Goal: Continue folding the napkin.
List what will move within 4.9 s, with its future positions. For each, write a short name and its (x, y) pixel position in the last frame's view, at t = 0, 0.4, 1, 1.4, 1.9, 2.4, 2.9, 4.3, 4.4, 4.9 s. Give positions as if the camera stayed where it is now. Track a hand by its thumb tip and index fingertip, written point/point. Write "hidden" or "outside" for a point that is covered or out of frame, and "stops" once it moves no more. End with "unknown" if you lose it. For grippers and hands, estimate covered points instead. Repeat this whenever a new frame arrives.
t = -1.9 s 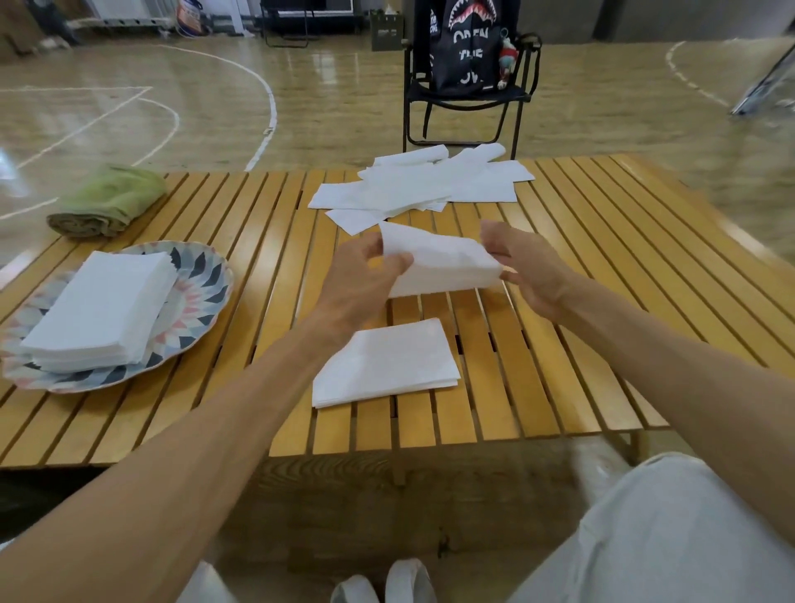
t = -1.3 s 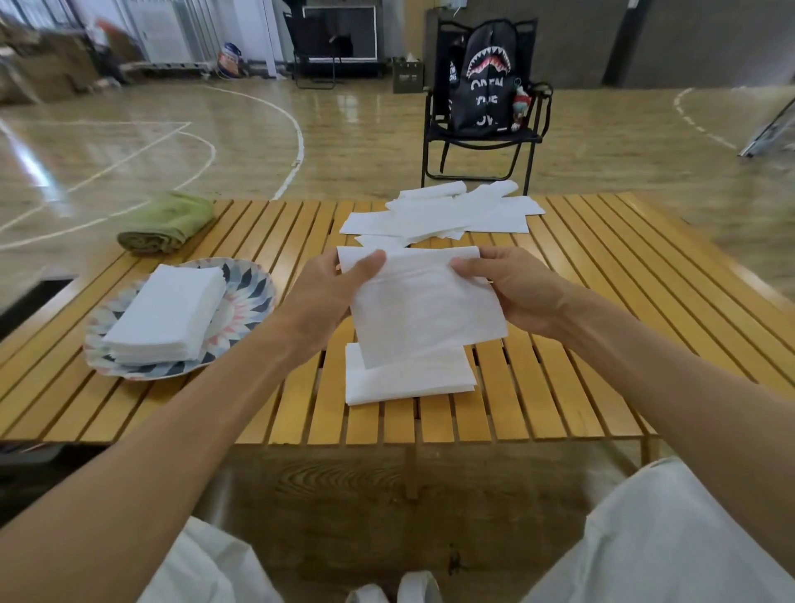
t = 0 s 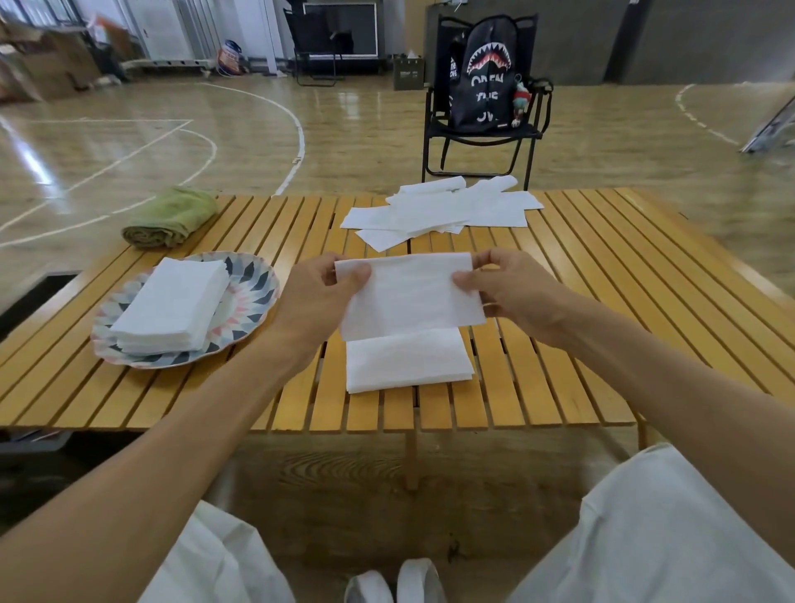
white paper napkin: (410, 295) (411, 347) (409, 348) (409, 348) (409, 348) (409, 348) (409, 348) hidden hidden hidden
small stack of folded white napkins: (407, 361) (407, 361) (407, 361) (407, 361) (407, 361) (407, 361) (407, 361) (402, 382) stops
loose pile of white napkins: (441, 209) (441, 209) (441, 209) (441, 209) (441, 209) (443, 210) (472, 236) (584, 303) stops
left hand: (362, 264)/(366, 271) (368, 323)/(355, 308) (402, 347)/(396, 311) (403, 343)/(397, 310) (406, 232)/(386, 202) (434, 219)/(419, 204) (457, 254)/(449, 233) (387, 390)/(394, 347) (389, 393)/(397, 347) (393, 392)/(403, 347)
right hand: (455, 276)/(460, 273) (451, 331)/(455, 311) (418, 343)/(417, 307) (417, 340)/(421, 309) (461, 233)/(476, 215) (455, 205)/(468, 199) (487, 239)/(501, 229) (428, 380)/(435, 346) (426, 384)/(436, 345) (429, 363)/(423, 349)

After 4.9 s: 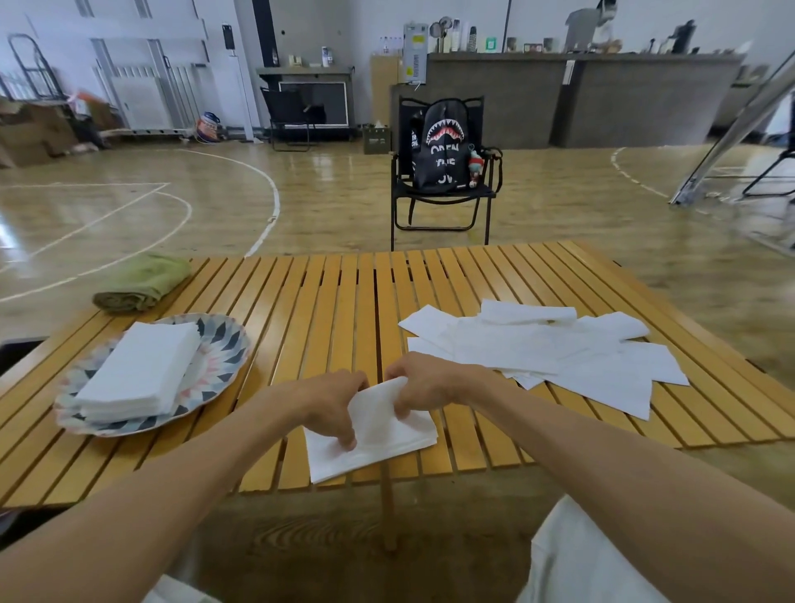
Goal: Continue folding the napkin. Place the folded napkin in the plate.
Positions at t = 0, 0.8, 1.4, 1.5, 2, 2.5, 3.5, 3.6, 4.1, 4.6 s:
small stack of folded white napkins: (371, 430) (359, 343) (361, 349) (354, 342) (188, 331) (136, 351) (138, 365) stops
left hand: (361, 443)/(370, 397) (352, 356)/(351, 317) (360, 362)/(353, 334) (346, 349)/(341, 329) (162, 315)/(152, 304) (116, 340)/(97, 330) (144, 352)/(149, 326) (146, 355)/(150, 329) (149, 356)/(154, 329) (151, 351)/(157, 324)
right hand: (394, 412)/(389, 398) (374, 349)/(363, 339) (371, 354)/(362, 330) (364, 343)/(356, 326) (217, 325)/(226, 322) (164, 343)/(171, 336) (152, 356)/(172, 329) stops

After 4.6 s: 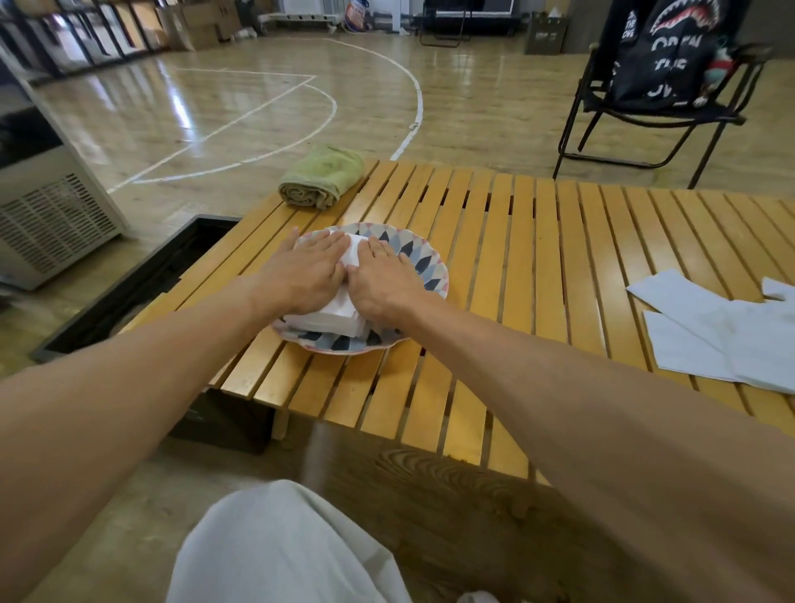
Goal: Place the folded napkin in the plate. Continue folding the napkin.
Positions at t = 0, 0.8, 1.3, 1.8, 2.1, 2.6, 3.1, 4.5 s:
loose pile of white napkins: (733, 333) (733, 333) outside outside stops
white paper napkin: (687, 348) (687, 348) (668, 361) (678, 357) (672, 349) (682, 361) (636, 393) (726, 417)
white paper napkin: hidden (720, 307) (714, 320) outside outside outside outside (662, 349)
left hand: (344, 260)/(348, 230) (684, 367)/(682, 359) (650, 360)/(646, 364) (665, 359)/(664, 362) (655, 368)/(644, 357) (620, 363)/(624, 367) (580, 399)/(586, 374) (611, 323)/(625, 335)
right hand: (352, 265)/(364, 238) (756, 378)/(744, 364) (754, 363)/(746, 342) (713, 346)/(713, 341) (715, 340)/(724, 340) (740, 335)/(749, 343) (753, 354)/(752, 354) (641, 353)/(635, 350)

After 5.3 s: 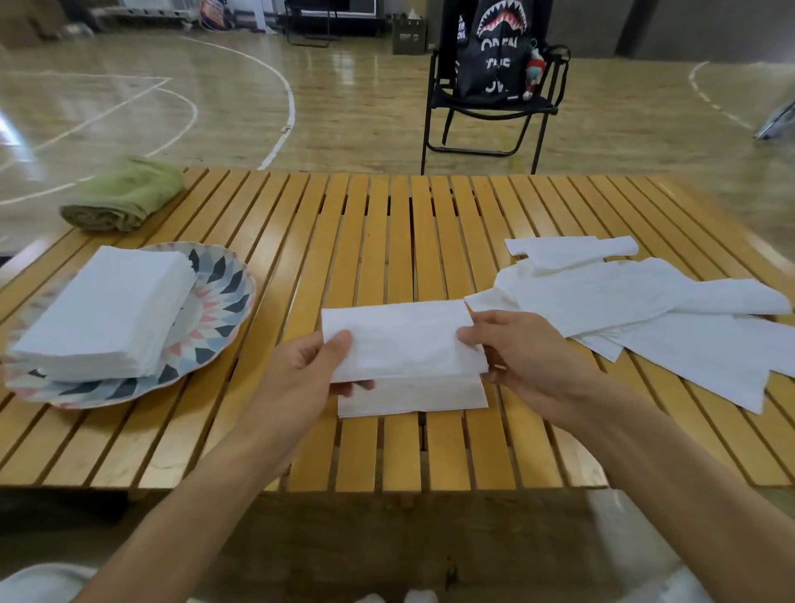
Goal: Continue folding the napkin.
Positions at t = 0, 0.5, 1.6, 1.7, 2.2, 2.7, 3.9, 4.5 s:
white paper napkin: (404, 339) (412, 372) stops
white paper napkin: (590, 296) (590, 296) (590, 296) (590, 296) (602, 291) (600, 292) (397, 302) (411, 338)
left hand: (348, 334)/(362, 338) (364, 368)/(343, 392) (377, 391)/(385, 362) (377, 391)/(383, 363) (379, 396)/(381, 371) (378, 391)/(382, 367) (357, 331)/(344, 297) (349, 335)/(355, 320)
right hand: (457, 333)/(454, 328) (461, 356)/(468, 357) (529, 324)/(557, 314) (541, 318)/(552, 319) (548, 321)/(553, 321) (554, 323)/(561, 332) (478, 317)/(480, 238) (467, 297)/(459, 309)

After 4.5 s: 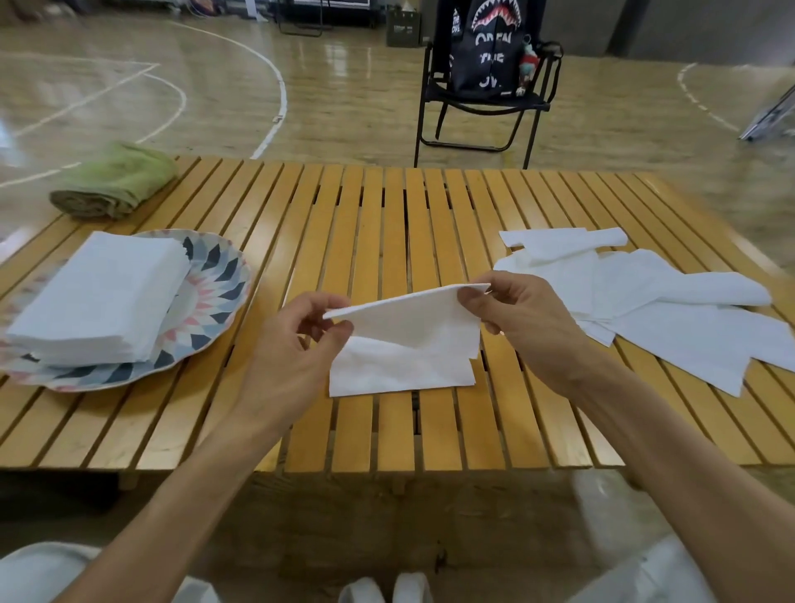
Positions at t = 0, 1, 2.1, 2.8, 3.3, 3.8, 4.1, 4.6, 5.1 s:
white paper napkin: (407, 321) (403, 354) (407, 356) (407, 356) (407, 356) (407, 356) (407, 356) (407, 356) hidden
white paper napkin: hidden (553, 281) (553, 281) (520, 270) (390, 288) (391, 319) (403, 329) (406, 317) (402, 337)
left hand: (346, 321)/(351, 306) (340, 334)/(329, 346) (370, 372)/(380, 346) (377, 360)/(386, 332) (339, 291)/(361, 289) (348, 315)/(323, 277) (353, 307)/(335, 283) (373, 329)/(362, 302) (351, 325)/(350, 351)
right hand: (461, 285)/(453, 297) (448, 332)/(456, 313) (494, 302)/(502, 268) (543, 246)/(526, 232) (444, 298)/(429, 285) (444, 302)/(462, 256) (444, 324)/(438, 313) (449, 301)/(441, 297) (441, 331)/(462, 269)

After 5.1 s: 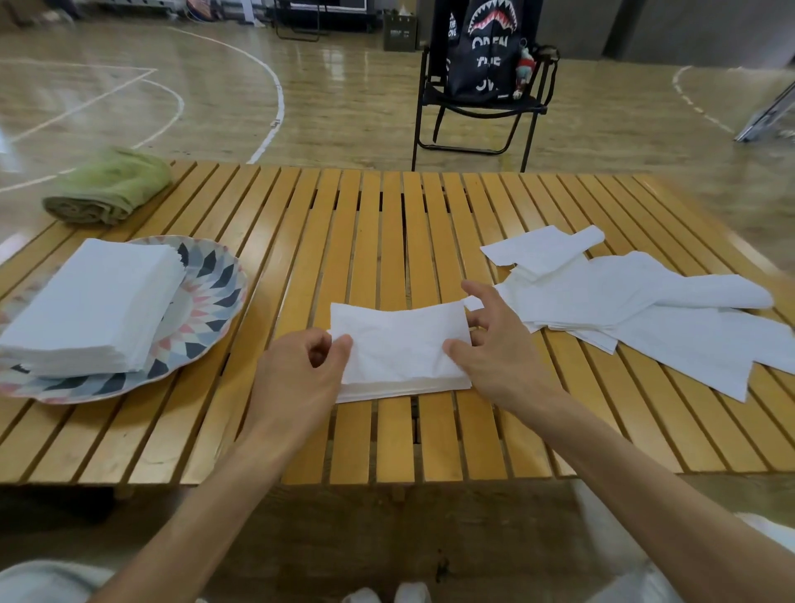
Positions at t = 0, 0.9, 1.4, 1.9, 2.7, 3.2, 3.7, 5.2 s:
white paper napkin: (401, 344) (408, 367) (408, 367) (408, 367) (408, 367) (408, 367) (408, 367) hidden
white paper napkin: (542, 249) (542, 249) (542, 249) (542, 249) (559, 246) (474, 281) (383, 345) (396, 373)
left hand: (349, 333)/(348, 359) (365, 355)/(360, 320) (380, 375)/(390, 332) (483, 321)/(495, 293) (526, 243)/(533, 229) (443, 233)/(457, 224) (314, 303)/(338, 297) (361, 324)/(358, 313)
right hand: (440, 337)/(461, 274) (432, 340)/(428, 310) (423, 364)/(416, 334) (512, 312)/(515, 294) (570, 288)/(566, 262) (547, 261)/(498, 303) (463, 312)/(448, 350) (436, 319)/(421, 326)

